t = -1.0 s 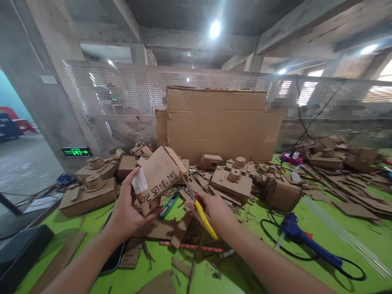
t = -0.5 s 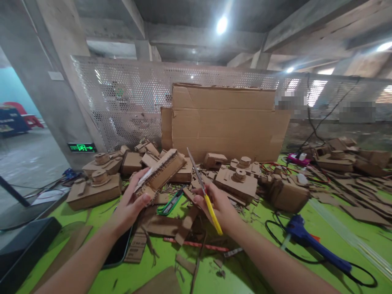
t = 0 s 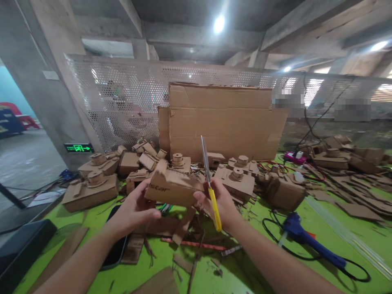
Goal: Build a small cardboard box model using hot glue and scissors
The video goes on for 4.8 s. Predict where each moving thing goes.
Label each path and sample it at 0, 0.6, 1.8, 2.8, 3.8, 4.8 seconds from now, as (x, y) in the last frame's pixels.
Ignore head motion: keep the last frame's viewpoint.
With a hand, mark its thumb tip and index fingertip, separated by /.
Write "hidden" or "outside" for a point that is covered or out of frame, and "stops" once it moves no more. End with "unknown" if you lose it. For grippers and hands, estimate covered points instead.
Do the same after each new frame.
printed cardboard box model: (173, 186) (147, 171) (149, 174) (152, 176) (160, 181) (157, 220)
yellow-handled scissors: (210, 187) (198, 198) (199, 200) (199, 201) (199, 202) (204, 191)
left hand: (159, 210)/(163, 184) (139, 177)/(136, 170) (142, 178)/(136, 175) (145, 180)/(139, 176) (152, 184)/(146, 179) (160, 193)/(170, 199)
right hand: (193, 195)/(203, 190) (193, 203)/(199, 196) (192, 201)/(203, 203) (191, 202)/(202, 201) (192, 203)/(202, 205) (189, 204)/(200, 199)

